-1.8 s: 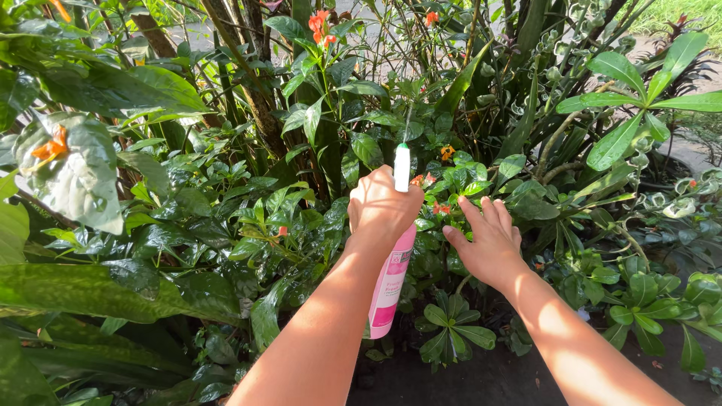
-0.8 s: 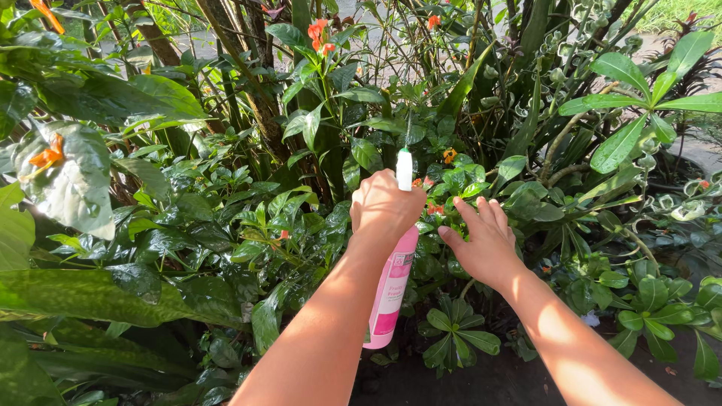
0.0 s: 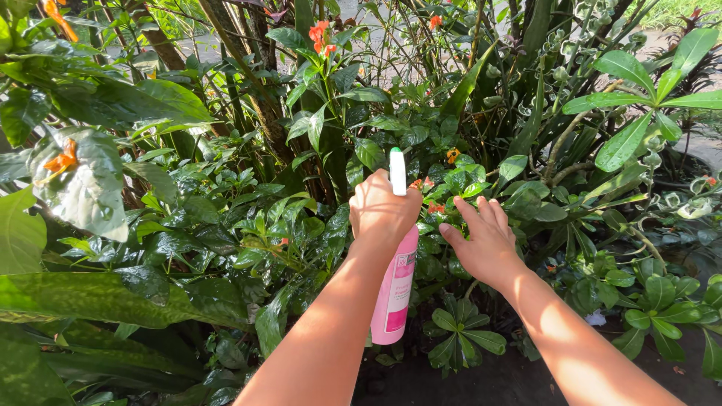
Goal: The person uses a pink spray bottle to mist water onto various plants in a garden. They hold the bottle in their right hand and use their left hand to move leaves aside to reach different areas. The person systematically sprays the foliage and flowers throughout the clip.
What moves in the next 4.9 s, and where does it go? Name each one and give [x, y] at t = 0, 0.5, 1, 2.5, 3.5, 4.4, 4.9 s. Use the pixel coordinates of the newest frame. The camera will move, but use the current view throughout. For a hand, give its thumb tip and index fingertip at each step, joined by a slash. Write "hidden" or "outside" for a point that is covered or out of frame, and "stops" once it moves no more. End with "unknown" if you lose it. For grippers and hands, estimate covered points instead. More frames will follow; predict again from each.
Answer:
pink spray bottle: [396, 274] [398, 273] [391, 275] [408, 272] [401, 280] [370, 283] [395, 275]
left hand: [407, 191]/[395, 192] [404, 191]/[393, 192] [396, 194]/[376, 190] [418, 203]/[411, 198] [415, 200]/[414, 195] [388, 207]/[386, 192] [408, 205]/[405, 195]
right hand: [442, 229]/[459, 199] [444, 228]/[460, 197] [436, 228]/[452, 195] [431, 171]/[427, 167] [424, 180]/[418, 168] [407, 179]/[399, 166] [418, 163]/[410, 155]

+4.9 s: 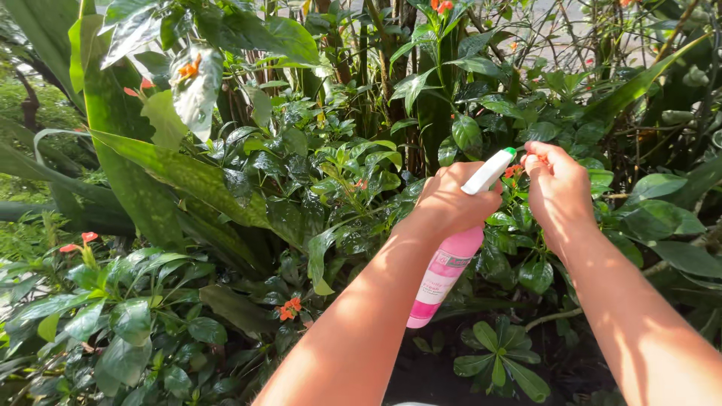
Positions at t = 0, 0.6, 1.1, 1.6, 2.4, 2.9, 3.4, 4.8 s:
pink spray bottle: [449, 259] [456, 254] [456, 255] [460, 253] [462, 255] [465, 255] [466, 261] [477, 256]
left hand: [493, 197]/[496, 187] [503, 196]/[504, 187] [500, 191]/[503, 178] [505, 194]/[508, 189] [499, 187]/[499, 184] [500, 181]/[498, 183] [505, 194]/[504, 191] [521, 193]/[508, 183]
right hand: [529, 159]/[525, 148] [541, 141]/[539, 130] [536, 147]/[547, 125] [545, 149]/[550, 138] [534, 152]/[542, 132] [536, 169]/[548, 140] [545, 189]/[562, 160] [557, 207]/[584, 184]

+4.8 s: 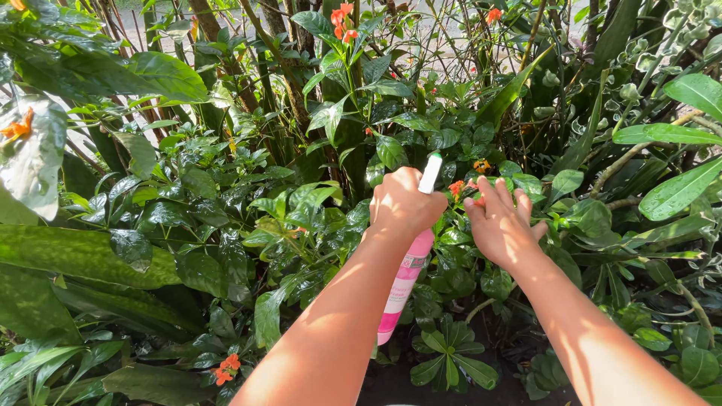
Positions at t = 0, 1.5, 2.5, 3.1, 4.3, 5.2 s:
pink spray bottle: [408, 268] [388, 260] [389, 257] [383, 262] [359, 266] [432, 298]
left hand: [434, 200]/[421, 192] [408, 217]/[405, 203] [411, 190]/[413, 184] [388, 182]/[387, 181] [412, 212]/[392, 181] [382, 169]/[380, 139]
right hand: [466, 205]/[482, 180] [446, 204]/[455, 174] [447, 184]/[461, 157] [419, 195]/[433, 146] [353, 215]/[356, 182] [406, 219]/[398, 203]

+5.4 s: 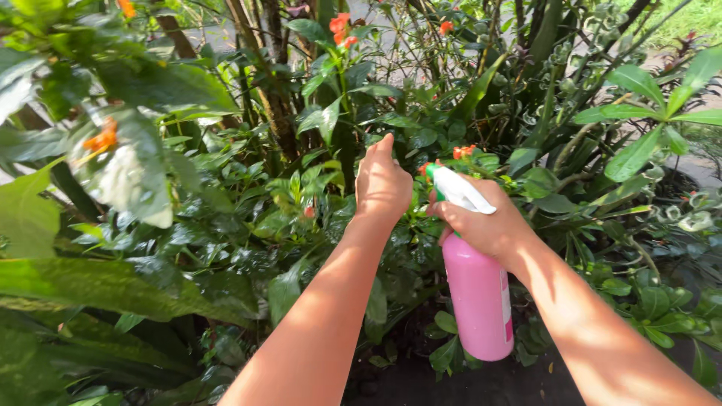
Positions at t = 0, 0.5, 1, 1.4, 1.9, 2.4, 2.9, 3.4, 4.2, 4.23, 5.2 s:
pink spray bottle: [475, 277] [531, 289] [557, 292] [545, 283] [527, 288] [510, 274] [504, 268] [506, 280] [502, 263] [502, 264] [513, 258]
left hand: [393, 162]/[387, 132] [466, 168]/[463, 148] [472, 157]/[465, 143] [462, 157]/[457, 149] [456, 142]/[455, 142] [445, 159]/[443, 154] [443, 167]/[439, 159] [430, 149]/[433, 147] [436, 158]/[438, 149] [436, 158]/[438, 149] [439, 172]/[436, 157]
right hand: [440, 208]/[428, 179] [494, 209]/[487, 203] [510, 207]/[502, 204] [514, 193]/[516, 200] [480, 205]/[474, 195] [496, 185]/[493, 184] [490, 182]/[488, 182] [466, 203]/[463, 203] [476, 183]/[475, 184] [477, 183]/[476, 183] [475, 191]/[470, 182]

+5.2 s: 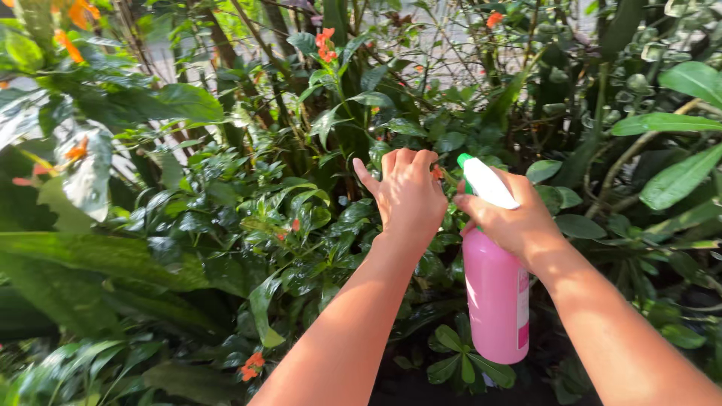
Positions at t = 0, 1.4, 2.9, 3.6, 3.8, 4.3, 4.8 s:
pink spray bottle: [495, 276] [349, 298] [373, 299] [373, 303] [365, 288] [380, 300] [404, 272]
left hand: [432, 178]/[432, 163] [267, 210]/[256, 188] [280, 209]/[281, 189] [284, 212]/[288, 189] [288, 205]/[290, 190] [311, 205]/[307, 165] [324, 145]/[328, 102]
right hand: [461, 202]/[462, 192] [293, 242]/[295, 238] [315, 244]/[318, 234] [310, 251]/[317, 243] [315, 223]/[314, 207] [324, 242]/[323, 232] [375, 201]/[374, 197]

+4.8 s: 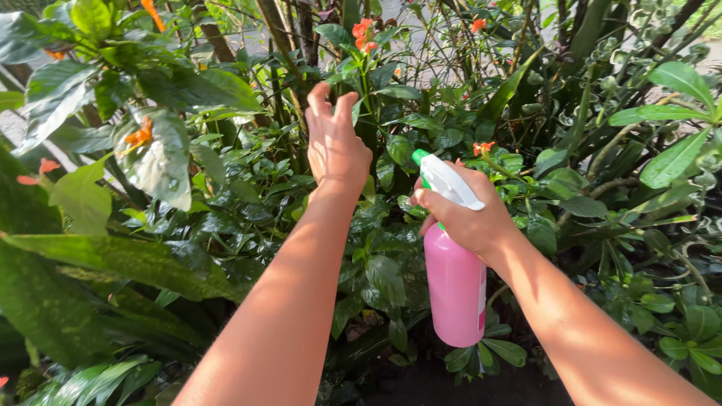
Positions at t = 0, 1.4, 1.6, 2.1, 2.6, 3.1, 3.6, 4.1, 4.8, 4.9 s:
pink spray bottle: [455, 263] [454, 272] [435, 269] [438, 286] [446, 284] [452, 285] [450, 288] [452, 290] [434, 297] [436, 302]
tall leafy stem with orange flowers: [364, 37] [342, 134] [326, 156] [323, 178] [339, 175] [346, 175] [345, 180] [326, 185] [335, 177] [359, 128]
left hand: [349, 144]/[355, 99] [333, 152]/[325, 136] [319, 168]/[330, 133] [321, 187]/[330, 179] [339, 181]/[334, 178] [344, 188]/[337, 183] [343, 186]/[335, 180] [330, 200]/[313, 178] [322, 208]/[303, 168] [311, 204]/[290, 164]
right hand: [421, 195]/[416, 191] [396, 205]/[394, 202] [380, 209]/[380, 204] [374, 227]/[374, 227] [386, 228]/[386, 222] [389, 230]/[391, 226] [385, 228]/[387, 226] [388, 236]/[390, 230] [371, 249]/[375, 244] [369, 251]/[374, 246]

